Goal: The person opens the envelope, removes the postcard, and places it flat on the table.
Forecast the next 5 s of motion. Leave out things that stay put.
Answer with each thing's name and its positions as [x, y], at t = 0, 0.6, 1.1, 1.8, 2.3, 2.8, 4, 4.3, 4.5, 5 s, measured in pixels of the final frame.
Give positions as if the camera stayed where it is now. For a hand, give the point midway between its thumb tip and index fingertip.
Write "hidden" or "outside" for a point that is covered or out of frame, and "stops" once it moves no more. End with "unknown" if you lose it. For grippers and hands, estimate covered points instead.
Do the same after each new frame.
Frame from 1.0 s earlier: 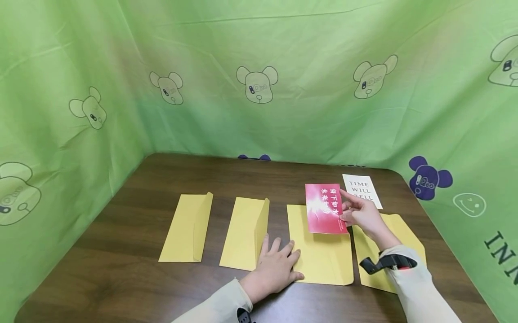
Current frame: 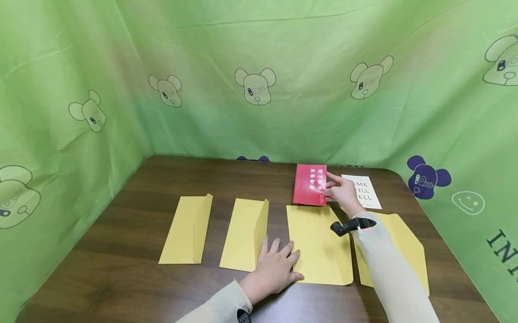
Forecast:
left hand: [316, 264] [315, 264] [315, 264] [314, 263] [297, 249] [253, 237] [254, 254] stops
right hand: [339, 182] [337, 181] [336, 182] [339, 175] [329, 185] [296, 214] [280, 248] [289, 251] stops

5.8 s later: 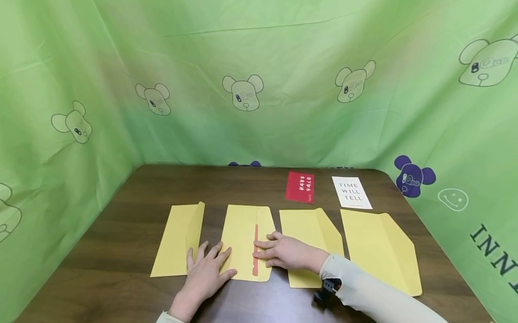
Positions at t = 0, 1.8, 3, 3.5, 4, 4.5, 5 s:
right hand: [274, 260] [274, 249] [273, 243] [273, 244] [273, 243] [276, 243] [281, 243]

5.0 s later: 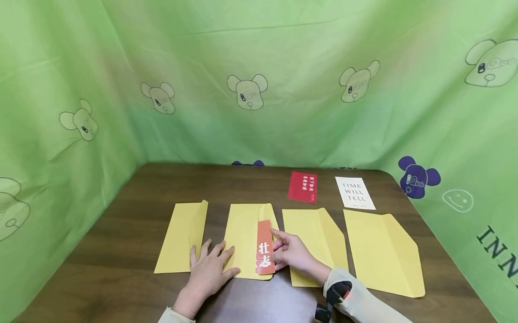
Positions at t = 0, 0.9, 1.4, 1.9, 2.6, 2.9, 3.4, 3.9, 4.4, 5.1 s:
orange postcard: [264, 248] [274, 244] [282, 235] [273, 222] [263, 197] [260, 188] [256, 187] [258, 186] stops
left hand: [251, 259] [250, 259] [250, 259] [251, 259] [250, 260] [250, 260] [250, 261] [250, 261] [251, 261] [236, 244]
right hand: [284, 242] [301, 239] [310, 230] [302, 218] [291, 197] [289, 189] [283, 186] [286, 187] [290, 182] [270, 190]

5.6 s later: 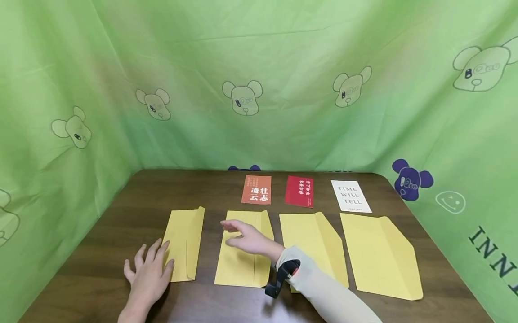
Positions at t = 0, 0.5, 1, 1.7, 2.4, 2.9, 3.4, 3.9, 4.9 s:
left hand: [184, 251] [179, 263] stops
right hand: [237, 232] [213, 263] [199, 270] [215, 269] [209, 266] stops

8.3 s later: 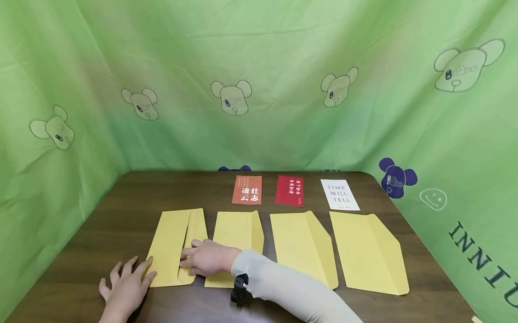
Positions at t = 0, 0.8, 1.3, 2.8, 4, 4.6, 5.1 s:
right hand: [198, 270] [201, 271] [201, 272] [203, 256] [203, 239] [201, 240] [205, 236]

